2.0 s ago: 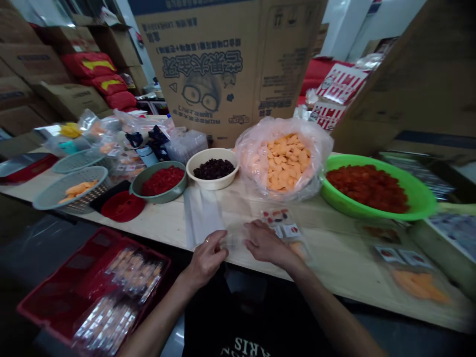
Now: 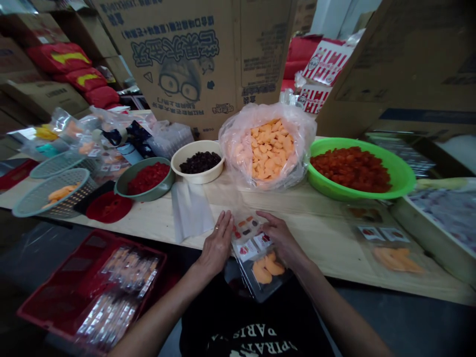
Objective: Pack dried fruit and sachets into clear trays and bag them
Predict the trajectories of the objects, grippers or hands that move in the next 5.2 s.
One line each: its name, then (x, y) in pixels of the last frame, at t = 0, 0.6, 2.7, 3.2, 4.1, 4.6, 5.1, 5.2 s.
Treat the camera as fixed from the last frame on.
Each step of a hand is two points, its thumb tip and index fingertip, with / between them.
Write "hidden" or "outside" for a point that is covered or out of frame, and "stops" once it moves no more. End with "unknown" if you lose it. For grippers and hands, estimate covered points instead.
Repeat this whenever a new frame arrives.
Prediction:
clear tray filled with dried fruit and sachets: (258, 255) (251, 242) hidden hidden hidden hidden hidden hidden
clear tray filled with dried fruit and sachets: (384, 238) (384, 238) (384, 238) (283, 231) (214, 275) (213, 273) (225, 269) (223, 271)
clear plastic bag: (242, 218) (249, 231) hidden hidden hidden hidden hidden hidden
clear plastic bag: hidden hidden (190, 209) (190, 209) (180, 213) (181, 213) (177, 211) (177, 212)
left hand: (223, 238)/(234, 217) (243, 272)/(245, 228) (242, 229)/(245, 221) (186, 217)/(186, 219) (176, 233)/(181, 228) (173, 220)/(177, 218) (167, 220)/(171, 214) (168, 218)/(171, 214)

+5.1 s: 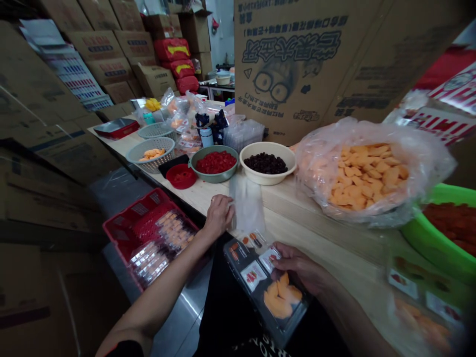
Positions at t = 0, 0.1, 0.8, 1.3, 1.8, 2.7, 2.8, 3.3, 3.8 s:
clear tray filled with dried fruit and sachets: (266, 278) (264, 279) (258, 275) (256, 267) (265, 245) (258, 245) (258, 252) (262, 244) (257, 234)
left hand: (230, 207)/(234, 202) (232, 205)/(234, 202) (233, 204)/(235, 200) (235, 220)/(242, 211) (231, 220)/(250, 210) (244, 217)/(249, 208) (243, 218)/(251, 208) (251, 214)/(255, 214) (232, 204)/(235, 204)
right hand: (272, 264)/(272, 260) (271, 266)/(271, 261) (266, 263)/(265, 258) (265, 256)/(257, 248) (273, 239)/(270, 231) (267, 236)/(266, 215) (265, 239)/(264, 218) (267, 233)/(270, 210) (265, 228)/(268, 207)

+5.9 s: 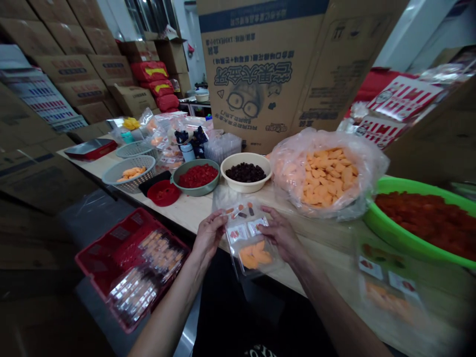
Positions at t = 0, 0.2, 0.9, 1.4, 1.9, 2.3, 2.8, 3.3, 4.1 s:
clear tray filled with dried fruit and sachets: (248, 236) (280, 270) (300, 284) (291, 273) (285, 268) (285, 256) (279, 252) (274, 240) (282, 235)
clear plastic bag: (238, 210) (267, 229) (293, 244) (282, 232) (278, 228) (282, 232) (276, 239) (273, 232) (282, 235)
left hand: (229, 218)/(224, 211) (254, 237)/(251, 228) (296, 254)/(288, 245) (291, 254)/(286, 253) (281, 237)/(272, 235) (278, 237)/(269, 231) (292, 298)/(286, 258) (279, 276)/(269, 260) (270, 265)/(273, 258)
right hand: (257, 227)/(259, 209) (290, 254)/(288, 229) (311, 272)/(314, 245) (302, 265)/(303, 239) (299, 261)/(303, 238) (298, 250)/(299, 234) (296, 247)/(295, 242) (270, 241)/(266, 238) (273, 283)/(265, 273)

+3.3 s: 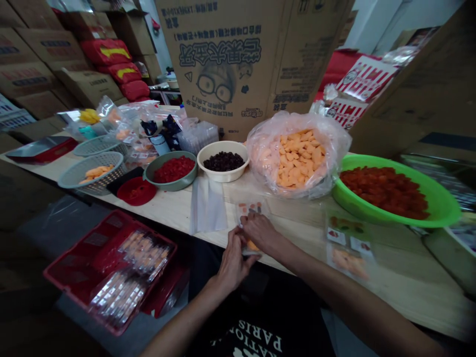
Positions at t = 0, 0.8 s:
left hand: (257, 256)/(248, 244) (248, 248)/(251, 241)
right hand: (249, 226)/(246, 223) (251, 264)/(244, 256)

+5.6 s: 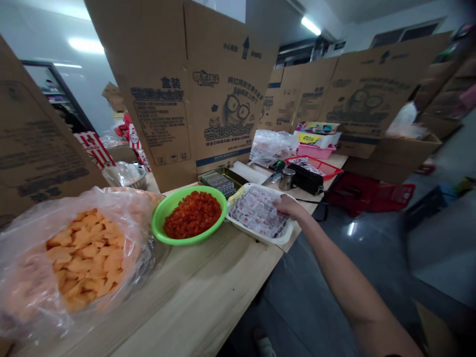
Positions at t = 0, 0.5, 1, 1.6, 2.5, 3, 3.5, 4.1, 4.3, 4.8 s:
stack of empty clear trays: hidden hidden (155, 272) (196, 288) (173, 274) outside outside outside outside outside
right hand: (273, 203)/(277, 199) (269, 202)/(267, 206) (189, 265)/(185, 262) (275, 204)/(276, 199) (172, 324)/(176, 267) outside outside/(125, 326) outside outside outside/(116, 337)

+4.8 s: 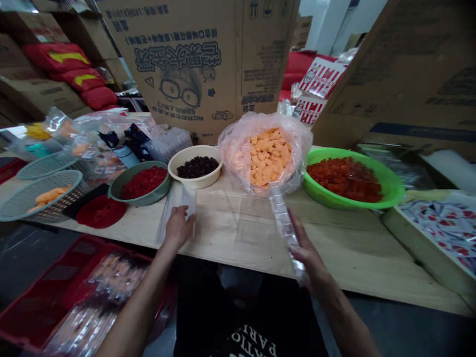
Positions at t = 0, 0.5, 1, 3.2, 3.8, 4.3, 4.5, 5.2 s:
stack of empty clear trays: (287, 234) (277, 238) (382, 246) (299, 244) hidden hidden hidden hidden
empty clear tray: (254, 220) (258, 222) (262, 223) (253, 234) stops
handful of dark dried fruit: hidden hidden hidden hidden (217, 180) (209, 199) (204, 203) (211, 194)
left hand: (202, 214)/(196, 213) (280, 231)/(277, 234) (306, 235)/(295, 238) (213, 176)/(210, 172) (220, 174)/(222, 172) (216, 193)/(213, 191) (212, 198)/(210, 193) (223, 199)/(218, 194)
right hand: (288, 243)/(287, 210) (289, 253)/(274, 217) (365, 256)/(373, 235) (310, 237)/(304, 221) (236, 200)/(233, 191) (237, 208)/(224, 203) (237, 206)/(226, 201) (238, 196)/(239, 196)

